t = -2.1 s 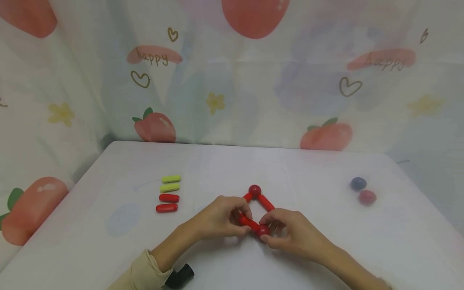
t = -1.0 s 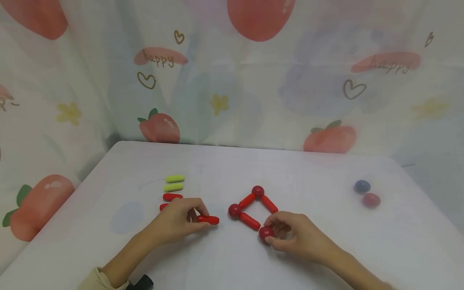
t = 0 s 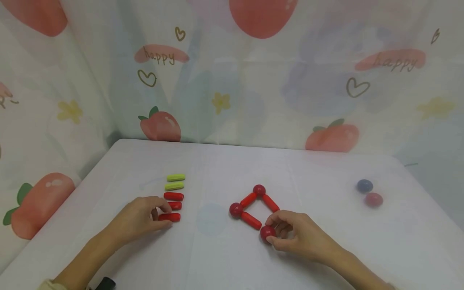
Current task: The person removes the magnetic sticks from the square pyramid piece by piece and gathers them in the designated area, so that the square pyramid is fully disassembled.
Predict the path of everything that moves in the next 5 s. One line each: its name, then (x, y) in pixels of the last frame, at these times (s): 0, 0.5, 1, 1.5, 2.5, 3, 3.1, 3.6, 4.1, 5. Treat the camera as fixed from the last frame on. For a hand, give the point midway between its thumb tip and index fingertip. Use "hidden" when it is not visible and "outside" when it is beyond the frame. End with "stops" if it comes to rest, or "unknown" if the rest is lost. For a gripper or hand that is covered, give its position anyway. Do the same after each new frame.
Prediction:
red magnetic stick: (251, 220) (251, 220) (253, 222) (253, 225) (255, 227) (256, 224) (256, 226) (256, 230) (255, 231) (264, 220)
red magnetic stick: (248, 200) (248, 200) (248, 200) (250, 202) (251, 203) (251, 203) (251, 203) hidden hidden (268, 220)
red magnetic stick: (270, 203) (270, 203) (270, 203) (270, 207) (270, 212) (270, 212) (270, 212) (270, 212) (270, 212) (282, 208)
red magnetic ball: (268, 234) (267, 235) (268, 234) (271, 234) (274, 232) (285, 232) (294, 230) (358, 218) (382, 216) (382, 216)
red magnetic ball: (236, 210) (236, 210) hidden hidden hidden hidden hidden hidden hidden (267, 238)
red magnetic ball: (259, 191) (259, 191) (259, 191) (256, 196) (257, 199) (257, 199) (257, 199) (257, 199) (257, 199) (265, 202)
left hand: (180, 220) (232, 221) (263, 223) (266, 225) (266, 230) (267, 228) (268, 228) (268, 233) (266, 232) (273, 219)
right hand: (274, 234) (274, 234) (275, 233) (278, 235) (281, 235) (293, 232) (302, 228) (361, 216) (387, 213) (347, 211)

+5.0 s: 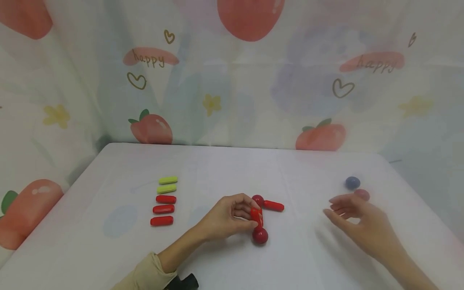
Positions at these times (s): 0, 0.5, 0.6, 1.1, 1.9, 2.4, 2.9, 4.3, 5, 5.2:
red magnetic stick: (257, 219) (254, 225) (253, 228) (251, 227) (226, 198) (145, 184) (143, 193) stops
red magnetic stick: (260, 219) (262, 219) (262, 218) (262, 217) (260, 221) (259, 219) (260, 219) (251, 236) (249, 232) (250, 232)
red magnetic stick: (273, 206) (274, 206) (273, 204) (275, 205) (273, 207) (270, 207) (272, 206) (240, 209) hidden hidden
red magnetic ball: (260, 236) (266, 238) (268, 236) (268, 237) (266, 240) (263, 239) (265, 238) (273, 240) (274, 243) (289, 239)
left hand: (265, 217) (261, 224) (260, 227) (259, 229) (235, 200) (155, 184) (153, 192) (265, 235) stops
right hand: (335, 207) (281, 231) (276, 236) (272, 238) (271, 240) (268, 240) (269, 239) (278, 242) (280, 245) (295, 240)

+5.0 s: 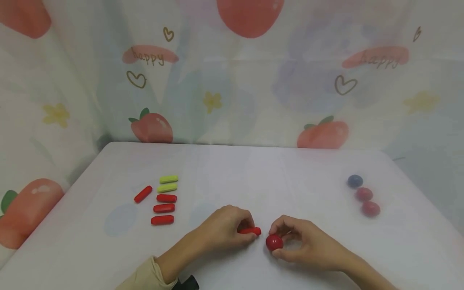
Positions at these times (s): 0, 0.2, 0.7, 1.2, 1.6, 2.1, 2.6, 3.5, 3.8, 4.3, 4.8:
red magnetic stick: (249, 231) (250, 232) (252, 232) (253, 233) (255, 229) (259, 229) (253, 230) (244, 222) (194, 207) (137, 210) (138, 211)
red magnetic ball: (274, 242) (290, 239) (364, 228) (381, 224) stops
red magnetic ball: hidden hidden hidden hidden (243, 247) (259, 246) (270, 237) (268, 240) (270, 239) stops
left hand: (261, 233) (262, 234) (264, 234) (266, 233) (269, 228) (268, 230) (262, 233) (253, 223) (205, 209) (150, 210) (149, 210)
right hand: (281, 244) (296, 239) (364, 226) (385, 223) (393, 213) (322, 225) (274, 239) stops

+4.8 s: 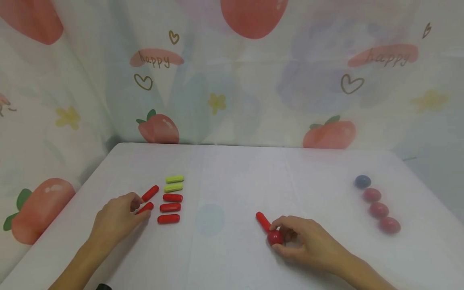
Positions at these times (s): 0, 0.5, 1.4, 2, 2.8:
red magnetic stick: (263, 222) (258, 229) (253, 225) (253, 222) (230, 196)
red magnetic ball: (275, 238) (277, 234) (272, 228) (273, 227) (385, 244)
left hand: (155, 209) (239, 225) (264, 228) (264, 225) (241, 199)
right hand: (280, 240) (282, 236) (278, 230) (281, 230) (384, 246)

